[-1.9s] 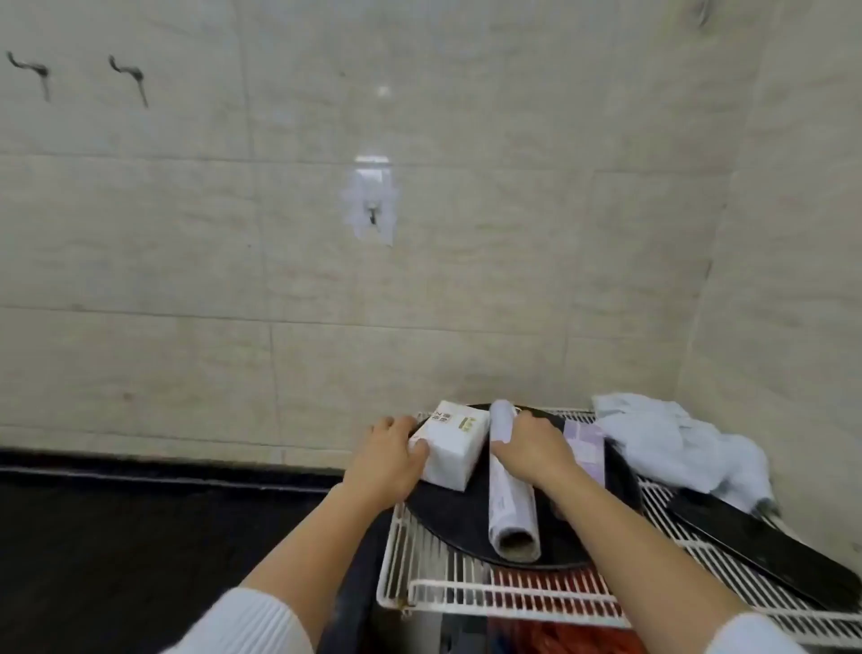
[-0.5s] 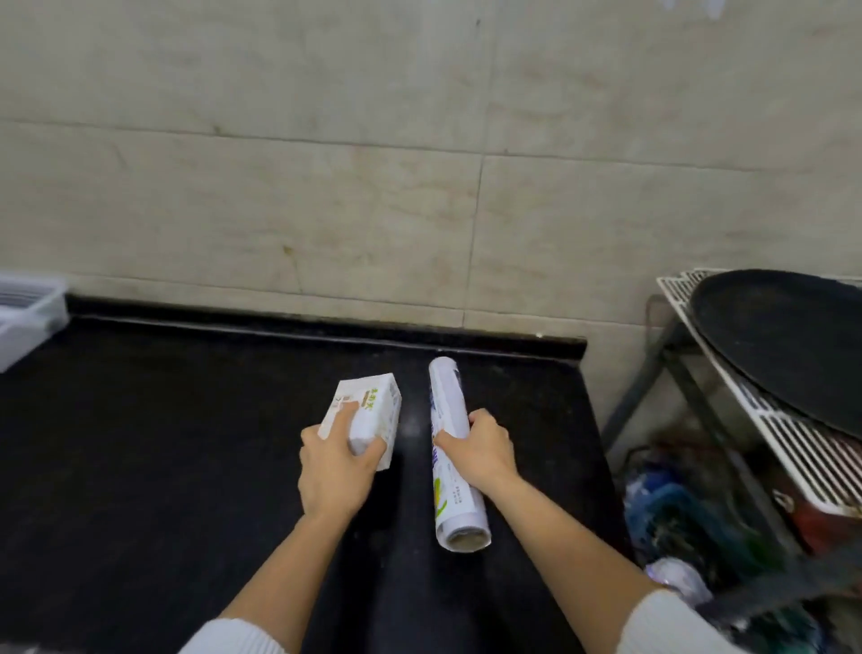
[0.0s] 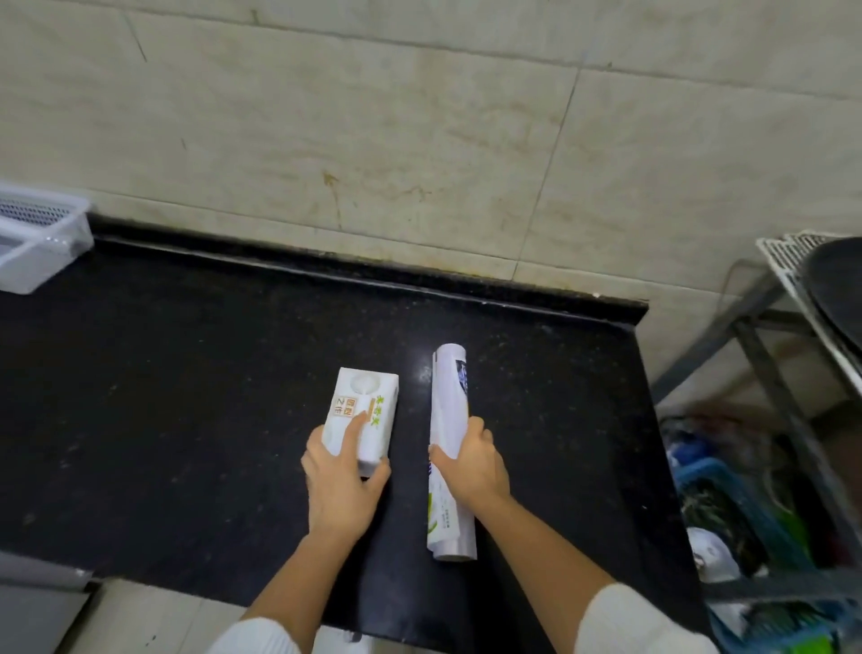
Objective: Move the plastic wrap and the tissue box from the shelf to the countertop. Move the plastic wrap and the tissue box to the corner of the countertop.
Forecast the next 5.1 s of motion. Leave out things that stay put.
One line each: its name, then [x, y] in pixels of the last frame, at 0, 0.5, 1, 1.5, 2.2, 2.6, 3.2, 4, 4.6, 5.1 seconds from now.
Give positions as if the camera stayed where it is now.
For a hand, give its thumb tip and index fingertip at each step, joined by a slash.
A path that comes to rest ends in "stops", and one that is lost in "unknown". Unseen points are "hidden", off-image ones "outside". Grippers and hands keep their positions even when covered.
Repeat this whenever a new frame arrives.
full white tissue pack: [361, 418] [358, 424] [358, 424] [358, 424] [358, 424] [358, 424] [361, 414] outside outside outside
thick white plastic wrap roll: [450, 452] [444, 421] [444, 421] [444, 421] [444, 421] [444, 421] [442, 451] [59, 432] outside outside
printed plastic wrap sleeve: [450, 454] [444, 421] [444, 421] [444, 421] [444, 421] [444, 421] [442, 451] [59, 432] outside outside
lilac cardboard box: outside outside outside outside [548, 416] [528, 466] [536, 471] stops
left hand: [385, 459]/[360, 414] [594, 326]/[572, 296] outside outside [405, 479]/[404, 460] [361, 537]/[348, 498] [391, 454]/[352, 401] outside outside outside
right hand: [433, 442]/[465, 430] [664, 329]/[693, 309] outside outside [534, 437]/[566, 412] [510, 494]/[545, 463] [410, 453]/[455, 430] outside/[54, 408] outside outside

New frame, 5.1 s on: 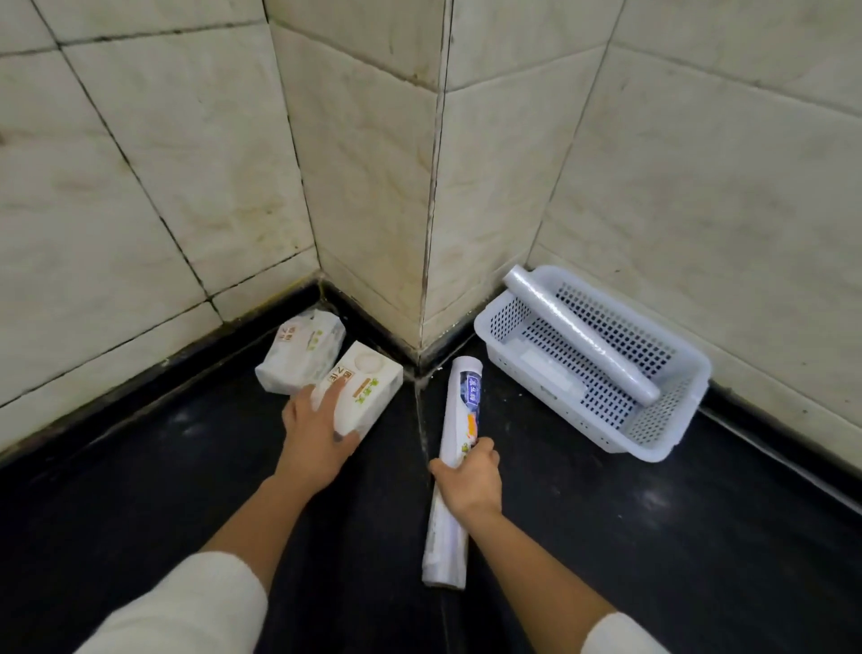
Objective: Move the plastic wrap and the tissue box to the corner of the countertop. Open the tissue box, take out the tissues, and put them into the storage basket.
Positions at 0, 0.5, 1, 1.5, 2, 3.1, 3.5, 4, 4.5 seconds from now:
thick white plastic wrap roll: [455, 469] [463, 482] [476, 500] stops
printed plastic wrap sleeve: [455, 469] [463, 482] [476, 500] stops
lilac cardboard box: outside outside outside outside outside [600, 653] [550, 519] [545, 489] [541, 477]
left hand: [357, 429]/[335, 375] [467, 500]/[464, 456] outside outside outside [567, 645]/[580, 640] [563, 593]/[541, 509] [520, 542]/[534, 461] [513, 535]/[524, 456]
right hand: [433, 461]/[468, 449] [535, 531]/[575, 509] outside outside outside outside/[613, 653] [645, 532]/[605, 541] [643, 479]/[621, 465] [627, 454]/[625, 481]

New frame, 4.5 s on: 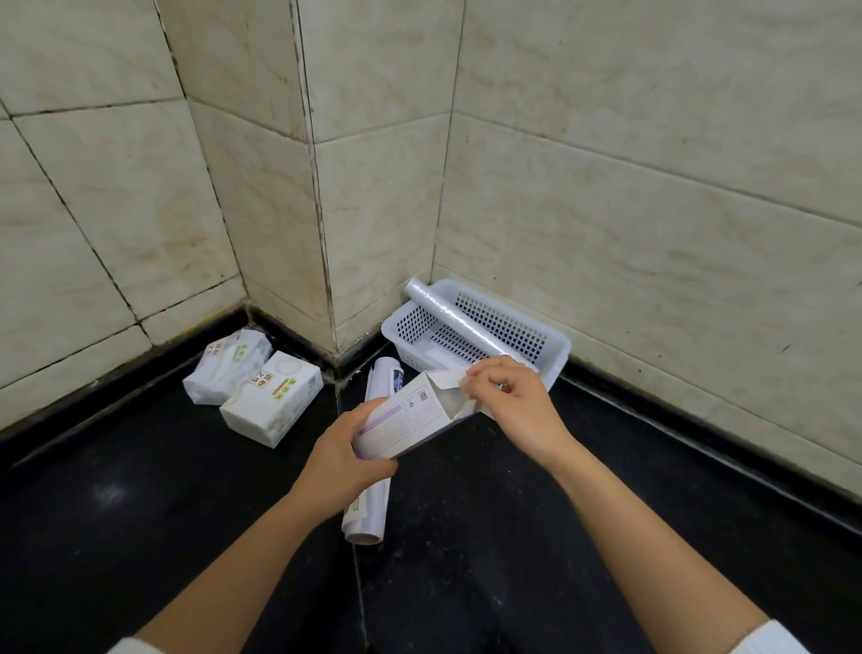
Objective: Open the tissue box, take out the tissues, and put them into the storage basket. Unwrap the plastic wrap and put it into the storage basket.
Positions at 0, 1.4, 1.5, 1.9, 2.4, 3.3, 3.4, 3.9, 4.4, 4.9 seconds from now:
lilac cardboard box: [411, 415] [413, 418] [418, 419] [432, 409] [422, 396] [434, 401] [428, 395] [541, 514] [523, 490] [523, 490]
bundle of clear plastic bags: hidden [501, 418] [508, 421] [523, 407] [511, 389] [543, 439] [553, 427] [540, 354] [470, 365] [472, 366]
left hand: [394, 464]/[398, 402] [381, 447]/[403, 391] [383, 443]/[410, 386] [404, 440]/[421, 380] [396, 431]/[416, 371] [400, 418]/[418, 368] [397, 421]/[411, 368] [488, 506]/[518, 460] [457, 413]/[452, 363] [406, 404]/[396, 367]
right hand: [462, 383]/[464, 404] [517, 432]/[504, 420] [530, 444]/[499, 420] [515, 399]/[480, 371] [507, 379]/[493, 376] [515, 447]/[520, 439] [538, 439]/[535, 433] [518, 369]/[524, 351] [475, 387]/[483, 378] [481, 383]/[487, 349]

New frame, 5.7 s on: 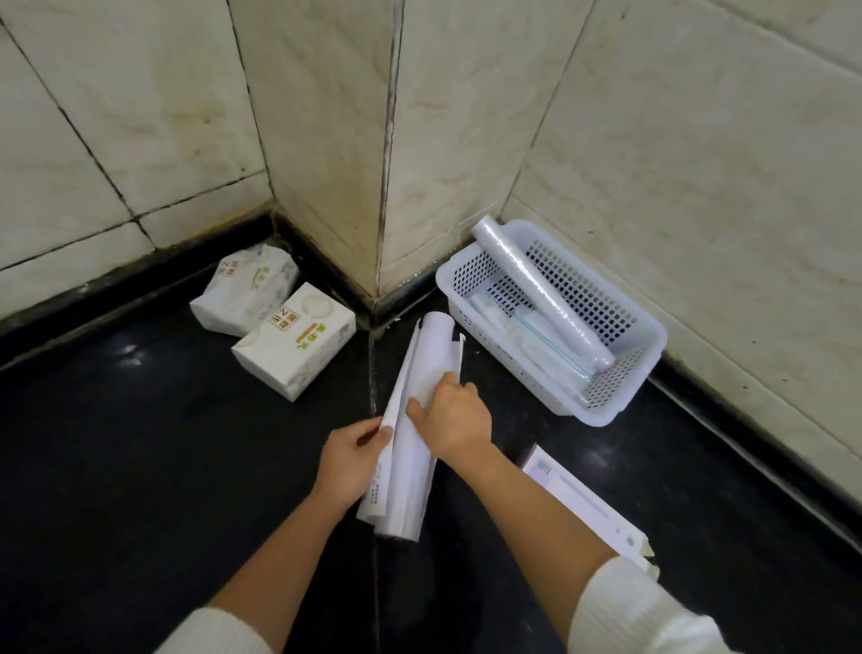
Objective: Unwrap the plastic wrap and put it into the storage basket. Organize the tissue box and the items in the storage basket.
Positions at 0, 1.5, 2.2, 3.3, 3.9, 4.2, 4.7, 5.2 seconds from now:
full white tissue pack: [295, 340] [295, 340] [295, 340] [302, 343] [277, 287] [270, 282] [257, 278] [257, 278]
thick white plastic wrap roll: [418, 426] [529, 311] [529, 272] [543, 294] [543, 294] [543, 294] [543, 294] [532, 278]
printed plastic wrap sleeve: [393, 432] [404, 431] [424, 414] stops
crumpled opened white tissue pack: [244, 289] [244, 289] [244, 289] [251, 288] [241, 237] [252, 241] [237, 234] [237, 234]
left hand: [389, 428]/[393, 418] [405, 438]/[377, 415] [487, 342]/[495, 307] [226, 301]/[187, 300] [175, 238]/[175, 219] [189, 245]/[192, 230] [317, 275]/[319, 252] [497, 321]/[478, 290]
right hand: [410, 398]/[440, 396] [522, 324]/[536, 320] [531, 296]/[550, 274] [289, 378]/[312, 322] [251, 307]/[279, 264] [242, 287]/[276, 262] [395, 312]/[399, 307] [517, 290]/[536, 271]

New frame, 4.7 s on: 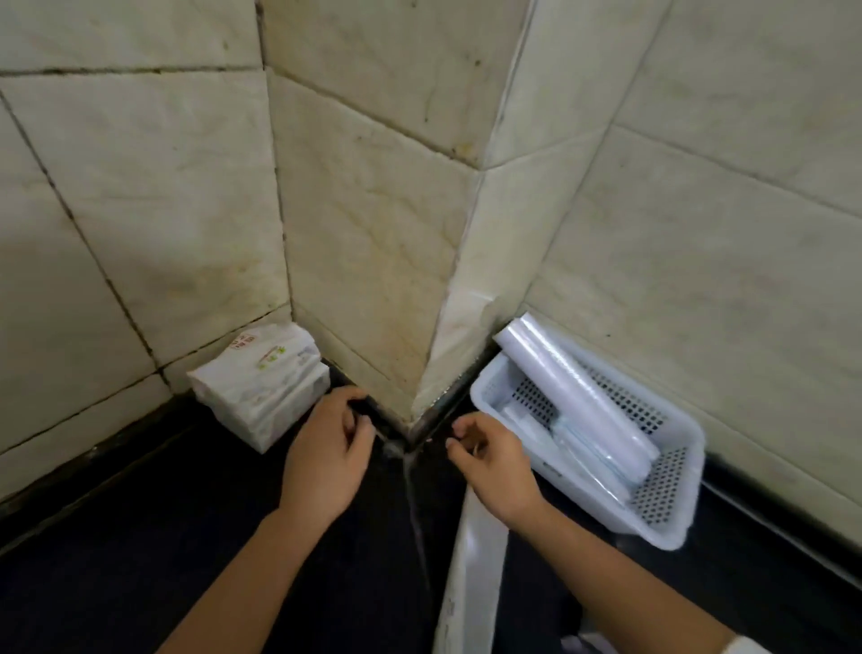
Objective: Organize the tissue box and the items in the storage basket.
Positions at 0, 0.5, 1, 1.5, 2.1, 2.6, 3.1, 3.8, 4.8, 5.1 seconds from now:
thick white plastic wrap roll: [575, 402] [560, 387] [622, 346] [594, 369] [590, 374] stops
bundle of clear plastic bags: [572, 454] [572, 454] [572, 454] [572, 454] [572, 454] [580, 454] [573, 458] [635, 420] [548, 438] [569, 431]
left hand: [367, 416]/[368, 391] [543, 436]/[515, 402] [569, 383]/[558, 341] [563, 409]/[563, 374] [548, 406]/[549, 379] [537, 406]/[547, 388] [548, 414]/[548, 409] [544, 452]/[532, 421] [511, 410]/[514, 411] [530, 403]/[533, 394]
right hand: [447, 444]/[451, 439] [553, 398]/[566, 376] [612, 341]/[624, 325] [580, 363]/[585, 356] [591, 444]/[609, 448] [587, 419]/[607, 439] [581, 487]/[606, 488] [637, 434]/[633, 429] [536, 448]/[541, 430] [574, 452]/[573, 421]

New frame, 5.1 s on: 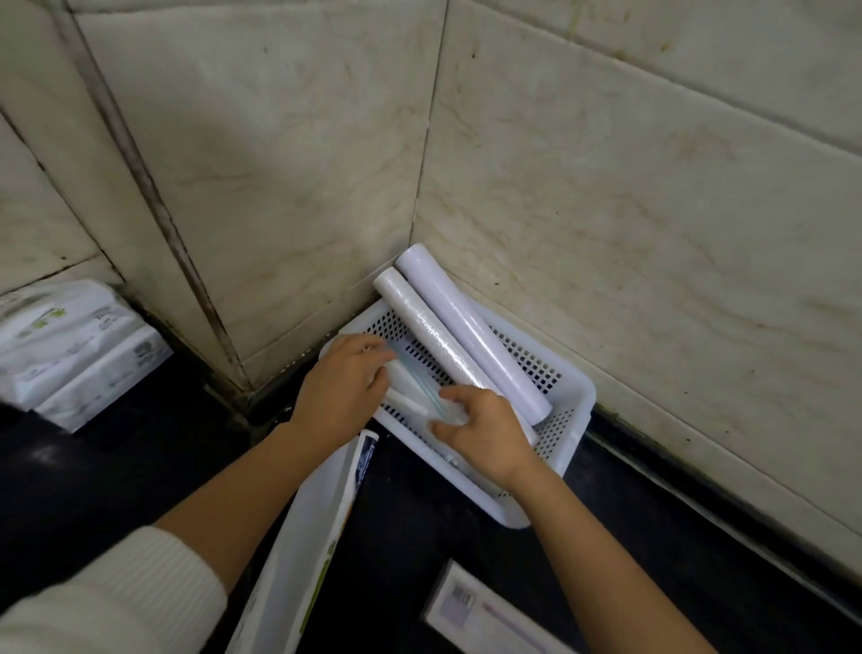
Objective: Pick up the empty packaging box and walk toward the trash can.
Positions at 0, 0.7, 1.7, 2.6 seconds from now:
printed plastic wrap sleeve: [307, 546] [326, 533] hidden hidden
lilac cardboard box: [496, 620] outside hidden hidden
bundle of clear plastic bags: [420, 398] [419, 429] hidden hidden
left hand: [381, 366]/[391, 356] outside/[265, 627] unknown
right hand: [428, 421]/[440, 385] outside/[521, 617] unknown

